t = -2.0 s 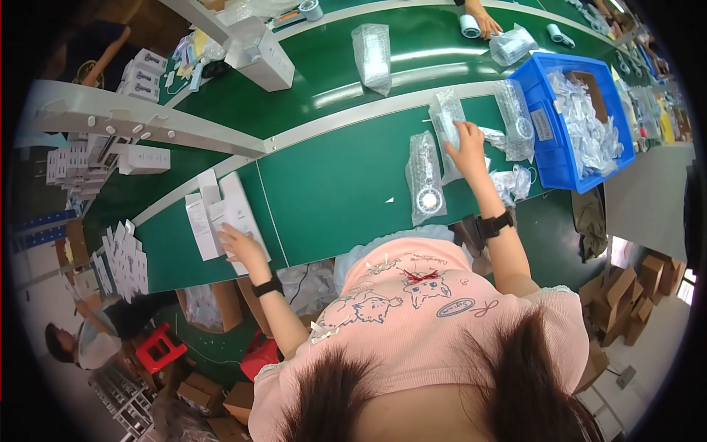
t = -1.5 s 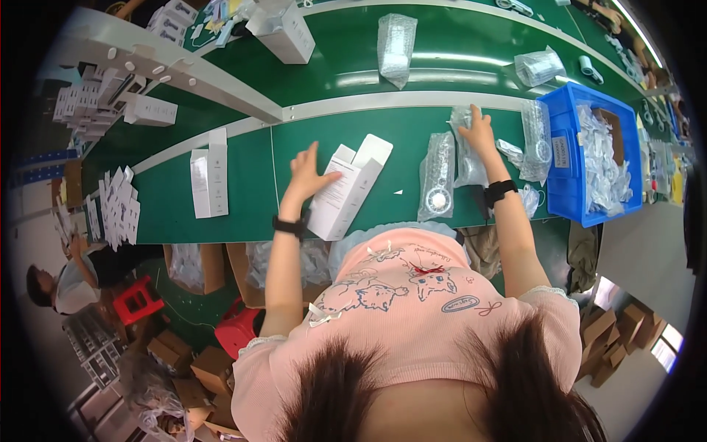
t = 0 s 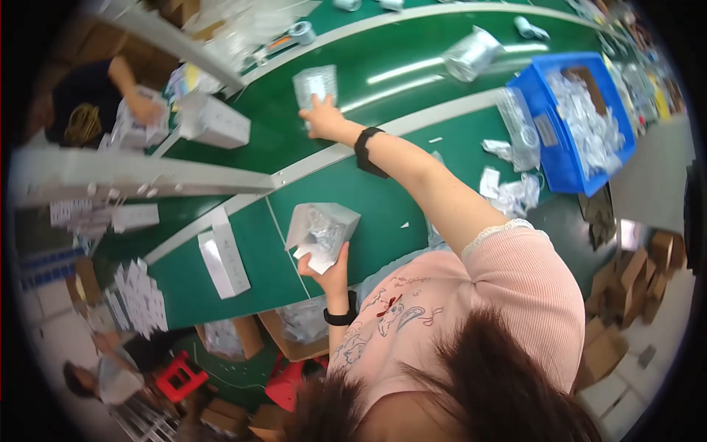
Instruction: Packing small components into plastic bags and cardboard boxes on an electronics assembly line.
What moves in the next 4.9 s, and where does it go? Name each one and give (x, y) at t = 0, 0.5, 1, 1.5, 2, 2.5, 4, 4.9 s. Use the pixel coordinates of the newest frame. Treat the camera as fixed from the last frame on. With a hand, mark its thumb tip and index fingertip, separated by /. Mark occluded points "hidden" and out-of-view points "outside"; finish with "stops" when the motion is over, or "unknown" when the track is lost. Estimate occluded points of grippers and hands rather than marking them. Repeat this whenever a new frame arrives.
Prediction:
white cardboard box: (323, 234) (385, 190) (399, 204) (379, 205) (360, 238) (377, 221) (245, 94) (222, 116)
white cardboard box: (224, 260) (224, 260) (224, 260) (224, 260) (224, 260) (224, 260) (302, 262) (334, 184)
bubble-wrapped handheld fan: (325, 233) (364, 190) (383, 193) hidden hidden hidden hidden hidden
bubble-wrapped handheld fan: (316, 91) (475, 110) (487, 127) stops
bubble-wrapped handheld fan: (472, 55) (472, 55) (472, 55) (472, 55) (472, 55) (472, 55) (472, 55) (349, 92)
small accessory packet: (497, 149) (499, 137) (500, 125) (501, 111) (376, 197) (388, 187) hidden hidden
left hand: (346, 244)/(309, 252) (372, 212)/(339, 200) (388, 216)/(355, 201) (375, 184)/(366, 183) (366, 178)/(364, 177) (371, 179)/(368, 179) (292, 261)/(264, 257) (353, 208)/(307, 181)
right hand: (315, 135)/(306, 116) (475, 148)/(470, 136) (508, 146)/(505, 136) (511, 128)/(510, 115) (399, 197)/(377, 194) (409, 203)/(391, 189) (284, 116)/(279, 80) (355, 92)/(320, 88)

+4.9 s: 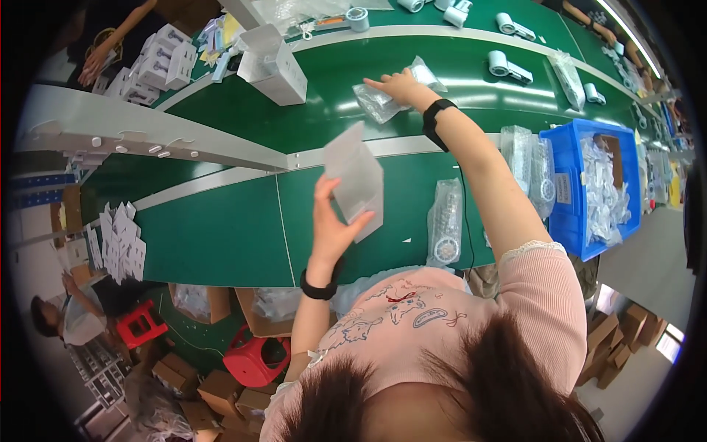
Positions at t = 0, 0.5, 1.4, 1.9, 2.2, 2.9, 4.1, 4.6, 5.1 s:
white cardboard box: (357, 182) (431, 166) (413, 230) (407, 237) (403, 237) (413, 241) (443, 234) (420, 227) (410, 177)
bubble-wrapped handheld fan: (395, 93) (521, 120) (387, 197) (383, 194) (385, 187) (399, 180) (408, 192) (399, 191) (403, 176)
bubble-wrapped handheld fan: hidden hidden hidden hidden hidden (346, 119) (346, 119) (346, 119) (313, 86)
small accessory packet: hidden hidden (507, 232) (507, 232) (507, 232) (507, 232) (443, 225) (407, 199) (406, 172)
left hand: (370, 211)/(332, 172) (429, 194)/(410, 164) (424, 215)/(409, 187) (414, 221)/(403, 192) (409, 221)/(390, 189) (408, 221)/(395, 186) (403, 213)/(396, 207) (388, 196)/(383, 196) (314, 113)/(291, 98)
right hand: (396, 92)/(362, 77) (533, 113)/(541, 91) (416, 225)/(422, 186) (427, 205)/(429, 170) (434, 198)/(428, 174) (445, 209)/(459, 183) (457, 215)/(462, 201) (421, 231)/(413, 214) (409, 205)/(424, 139)

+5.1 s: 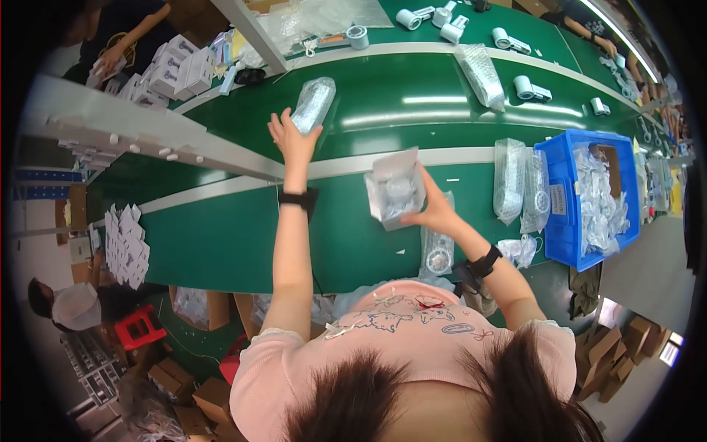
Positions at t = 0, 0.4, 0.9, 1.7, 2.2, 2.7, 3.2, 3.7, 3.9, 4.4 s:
white cardboard box: (395, 190) (396, 23) (502, 122) stops
bubble-wrapped handheld fan: (398, 192) (377, 74) (347, 79) hidden hidden hidden hidden hidden hidden hidden
bubble-wrapped handheld fan: (313, 106) (342, 146) (392, 205) (458, 229) (524, 216) (524, 208) (547, 200) (547, 200) (502, 202) (521, 188)
bubble-wrapped handheld fan: (481, 75) (481, 75) (460, 73) (551, 196) stops
bubble-wrapped handheld fan: hidden hidden hidden hidden (471, 113) (471, 113) (475, 118) (595, 201) stops
small bunch of bagged accessories: (517, 251) (517, 251) (517, 251) (521, 253) (523, 258) (556, 228) (565, 246) (580, 248) (572, 235) (573, 212)
left hand: (315, 131)/(294, 116) (341, 185)/(320, 172) (395, 245)/(374, 226) (432, 229)/(416, 214) (468, 212)/(451, 197) (463, 199)/(442, 175) (448, 131)/(444, 114) (512, 212)/(518, 176) (474, 215)/(460, 177) (503, 199)/(491, 165)
right hand: (402, 220)/(417, 156) (380, 94)/(401, 48) (459, 105)/(464, 79) (498, 247)/(521, 235) (507, 255)/(518, 243) (530, 227)/(537, 214) (541, 247)/(549, 238) (555, 244)/(563, 237) (542, 231)/(551, 221) (545, 206)/(554, 200)

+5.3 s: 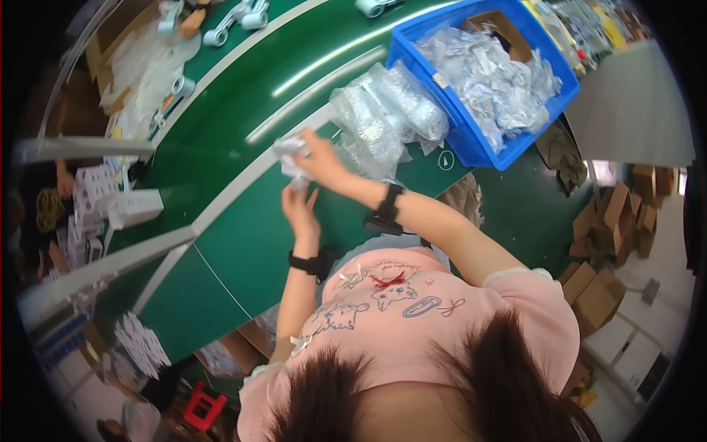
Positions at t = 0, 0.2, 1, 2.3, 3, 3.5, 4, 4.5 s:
bubble-wrapped handheld fan: hidden hidden hidden (219, 113) (219, 113) (219, 113) (201, 140) (361, 106)
left hand: (312, 184)/(306, 174) (285, 186)/(282, 180) (354, 170)/(329, 148) (362, 90)/(352, 86) (349, 91)/(345, 84) (370, 91)/(364, 86) (227, 156)/(197, 151) (390, 135)/(365, 99)
right hand: (297, 160)/(299, 139) (309, 182)/(301, 156) (457, 110)/(446, 99) (496, 76)/(495, 58) (485, 88)/(484, 70) (478, 90)/(478, 72) (478, 87)/(478, 70) (495, 80)/(499, 58)

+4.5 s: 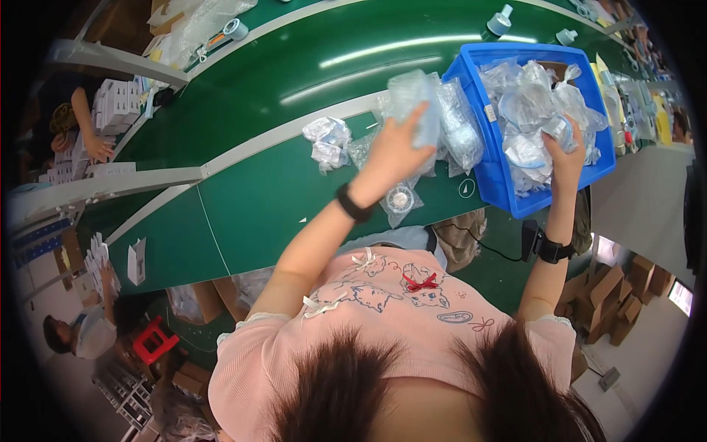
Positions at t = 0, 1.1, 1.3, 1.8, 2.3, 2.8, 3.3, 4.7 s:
white cardboard box: (137, 262) (137, 262) (137, 262) (137, 262) (135, 267) (145, 267) (211, 201) (197, 173)
bubble-wrapped handheld fan: (412, 113) (395, 135) (395, 135) hidden hidden hidden hidden hidden
bubble-wrapped handheld fan: hidden hidden (297, 50) (297, 50) (297, 50) (297, 50) (297, 50) (246, 76)
large bunch of bagged accessories: (535, 127) (287, 185) (285, 188) (283, 195) stops
left hand: (427, 148)/(415, 104) (270, 186)/(256, 180) (277, 184)/(257, 178) (189, 246)/(171, 250) (150, 251)/(140, 245) (121, 270)/(122, 268) (162, 224)/(164, 187) (224, 194)/(199, 179)
right hand: (545, 135)/(556, 115) (299, 210)/(278, 181) (308, 209)/(280, 179) (299, 174)/(290, 167) (230, 220)/(225, 216) (194, 241)/(183, 217) (219, 229)/(231, 166) (231, 77)/(238, 45)

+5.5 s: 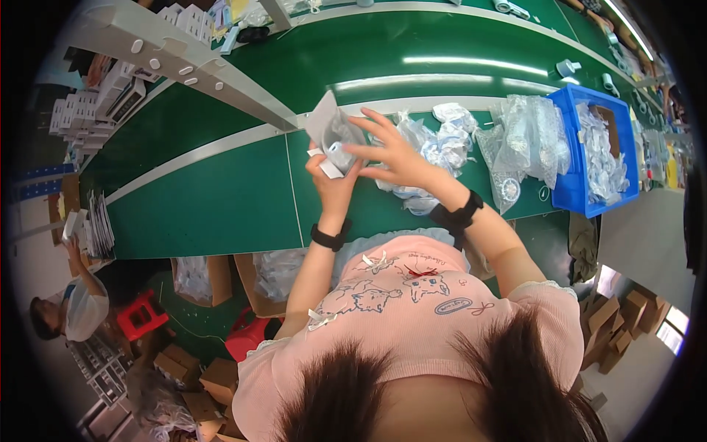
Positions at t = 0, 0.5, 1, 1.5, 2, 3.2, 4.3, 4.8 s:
white cardboard box: (334, 138) (333, 150) (332, 152) (323, 155) (322, 149) (469, 28) (428, 7) outside
bubble-wrapped handheld fan: hidden (432, 58) (432, 58) (432, 58) (432, 58) (432, 58) (341, 40) (347, 123)
small accessory packet: hidden (454, 114) (406, 127) (326, 149) (327, 155) (471, 16) (426, 3) outside
left hand: (364, 161)/(324, 154) (339, 176)/(325, 160) (334, 167)/(324, 163) (322, 157)/(312, 160) (322, 157)/(313, 159) (371, 88)/(346, 69) (348, 98)/(337, 97) (337, 167)/(329, 163)
right hand: (369, 152)/(358, 130) (460, 117)/(459, 102) (416, 122)/(412, 105) (356, 166)/(342, 166) (347, 182)/(335, 173) (453, 33)/(497, 23) (419, 24)/outside (595, 270)/(583, 290)

